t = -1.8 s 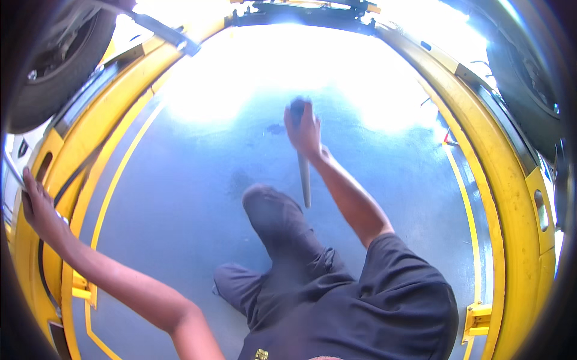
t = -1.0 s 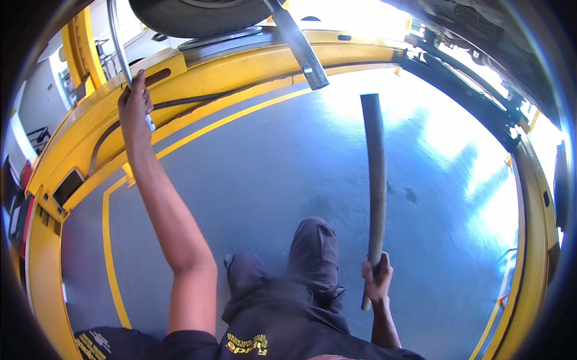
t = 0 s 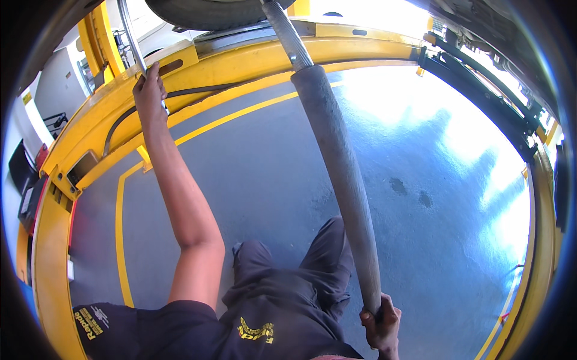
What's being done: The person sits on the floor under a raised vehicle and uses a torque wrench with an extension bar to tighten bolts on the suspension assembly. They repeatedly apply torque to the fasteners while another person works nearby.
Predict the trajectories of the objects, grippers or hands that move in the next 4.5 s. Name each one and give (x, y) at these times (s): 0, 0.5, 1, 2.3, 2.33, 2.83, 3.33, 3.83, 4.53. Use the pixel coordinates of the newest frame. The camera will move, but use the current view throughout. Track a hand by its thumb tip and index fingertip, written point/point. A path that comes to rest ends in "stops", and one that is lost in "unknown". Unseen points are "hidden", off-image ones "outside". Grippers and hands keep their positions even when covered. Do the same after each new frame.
grey metal extension pipe: (350, 189) (343, 157) (334, 102) (344, 103) (342, 103) (352, 117) (390, 97) (402, 109) (361, 96)
chrome wrench with knurled handle: (135, 47) (133, 41) (139, 45) (136, 49) (139, 49) (148, 59) (154, 70) (154, 72) (157, 68)
chrome wrench with knurled handle: (281, 22) outside hidden hidden hidden hidden hidden hidden hidden
left hand: (156, 63)/(157, 75) (157, 64)/(157, 79) (157, 70)/(163, 79) (171, 61)/(172, 67) (155, 65)/(152, 71) (176, 74)/(172, 95) (178, 78)/(173, 94) (178, 80)/(173, 97) (179, 79)/(181, 97)
right hand: (355, 315)/(371, 295) (354, 300)/(364, 272) (335, 202)/(358, 152) (339, 300)/(347, 299) (341, 295)/(347, 295) (321, 275)/(328, 275) (307, 254)/(313, 253) (297, 249)/(303, 247) (288, 243)/(292, 240)

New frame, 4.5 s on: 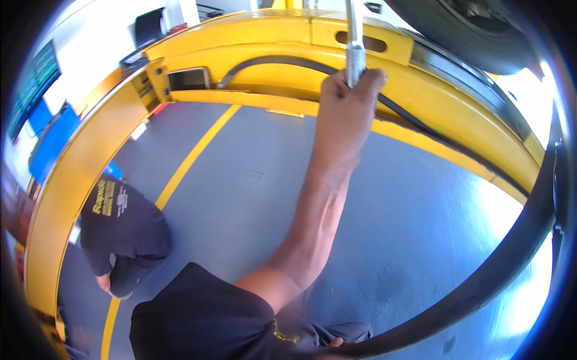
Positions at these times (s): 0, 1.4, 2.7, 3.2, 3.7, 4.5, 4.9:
grey metal extension pipe: (509, 256) (415, 184) (370, 195) (361, 259) (353, 262) (350, 270) (350, 270)
chrome wrench with knurled handle: (355, 31) (367, 17) outside outside outside outside outside
chrome wrench with knurled handle: hidden hidden (432, 39) (488, 49) (488, 49) (496, 57) (504, 68)
left hand: (380, 75)/(369, 105) (395, 63)/(381, 86) (386, 66)/(370, 82) (371, 68)/(351, 89) (354, 63)/(335, 86) (361, 61)/(346, 92) (364, 63)/(348, 94)
right hand: (331, 318)/(336, 317) (349, 282)/(350, 285) (327, 268)/(329, 270) (325, 302)/(325, 303) (319, 301)/(321, 303) (505, 43)/(482, 54) (516, 51)/(493, 66)

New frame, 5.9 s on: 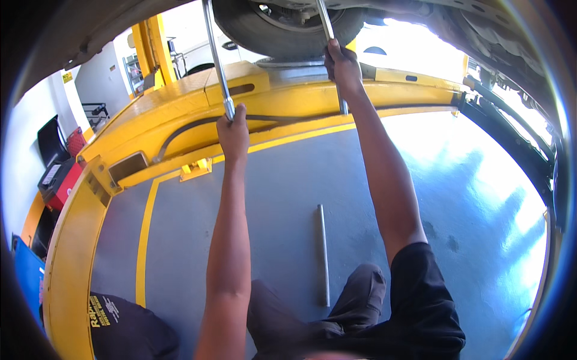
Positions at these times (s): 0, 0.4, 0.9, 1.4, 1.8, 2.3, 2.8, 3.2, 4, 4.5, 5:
grey metal extension pipe: (324, 255) (324, 255) (324, 255) (324, 255) (324, 255) (324, 255) (324, 255) (324, 255) (325, 245) (442, 254) (480, 272)
chrome wrench with knurled handle: (219, 65) (221, 66) (229, 68) (235, 69) (236, 69) (240, 70) (241, 69) (239, 78) (228, 74) (221, 71) (219, 62)
chrome wrench with knurled handle: (333, 43) (348, 41) (354, 55) (416, 29) (364, 52) (405, 24) outside (422, 44) hidden hidden (422, 63)
left hand: (241, 104)/(239, 126) (241, 105)/(238, 126) (251, 102)/(251, 123) (256, 99)/(256, 120) (257, 99)/(258, 120) (261, 96)/(261, 118) (262, 95)/(264, 115) (258, 99)/(261, 118) (243, 101)/(246, 112) (244, 99)/(242, 120) (244, 98)/(241, 116)
right hand: (333, 32)/(328, 52) (349, 38)/(342, 58) (349, 36)/(341, 46) outside/(353, 9) (347, 24)/(350, 35) (343, 10)/(339, 15) outside (385, 27)/(362, 27) (319, 256)/(324, 261) (413, 329)/(421, 332) outside

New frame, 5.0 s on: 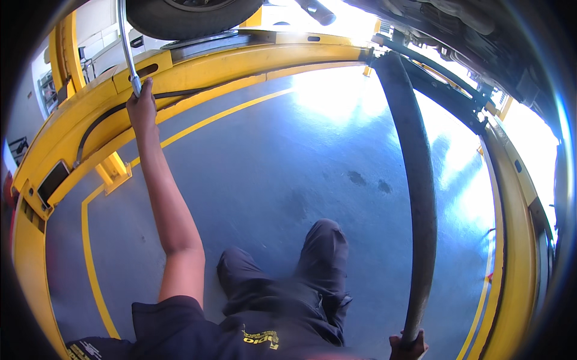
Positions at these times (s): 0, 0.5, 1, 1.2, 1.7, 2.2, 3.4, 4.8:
grey metal extension pipe: (422, 193) (427, 175) (422, 155) (420, 135) (382, 93) (294, 116) (264, 214) (259, 226)
chrome wrench with knurled handle: (311, 7) (311, 7) outside outside outside outside hidden (187, 34)
left hand: (150, 78)/(148, 96) (150, 79)/(147, 98) (149, 79)/(148, 100) (151, 79)/(149, 102) (148, 81)/(145, 103) (149, 85)/(146, 101) (149, 68)/(149, 79) (153, 83)/(150, 99)
right hand: (393, 337)/(404, 334) (414, 332)/(427, 327) (415, 334)/(428, 327) (423, 326)/(436, 312) (380, 306)/(392, 297) (299, 267)/(307, 261) (262, 244)/(266, 244) (196, 47)/(201, 55)

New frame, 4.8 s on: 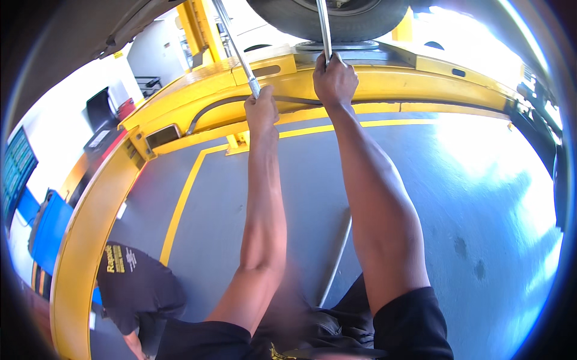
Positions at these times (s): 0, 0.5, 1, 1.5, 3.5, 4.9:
chrome wrench with knurled handle: (325, 36) (316, 25) (335, 19) (360, 29) (366, 111) (344, 38)
right hand: (321, 57)/(327, 65) (308, 25)/(310, 39) outside/(327, 22) outside/(345, 15) (329, 52)/(338, 66) (333, 4)/(331, 24)

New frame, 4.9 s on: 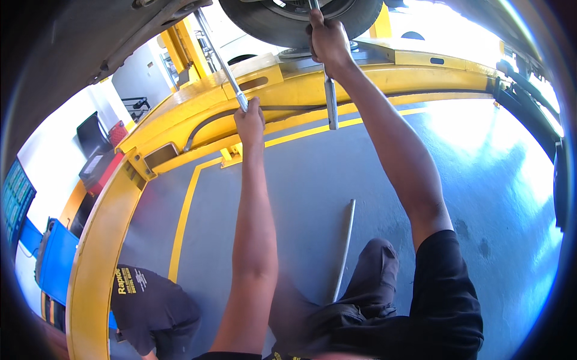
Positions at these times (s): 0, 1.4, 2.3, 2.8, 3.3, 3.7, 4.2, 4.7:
chrome wrench with knurled handle: (223, 65) (239, 69) (235, 65) (232, 67) (230, 68) (231, 69) (236, 70) (240, 73)
chrome wrench with knurled handle: (324, 45) (333, 32) (296, 21) (316, 31) (325, 28) (336, 35) outside (334, 27)
right hand: (310, 14)/(310, 33) outside/(303, 17) (286, 52)/(296, 50) (307, 5)/(304, 22) (320, 1)/(316, 22) outside/(321, 18) outside outside/(296, 6)

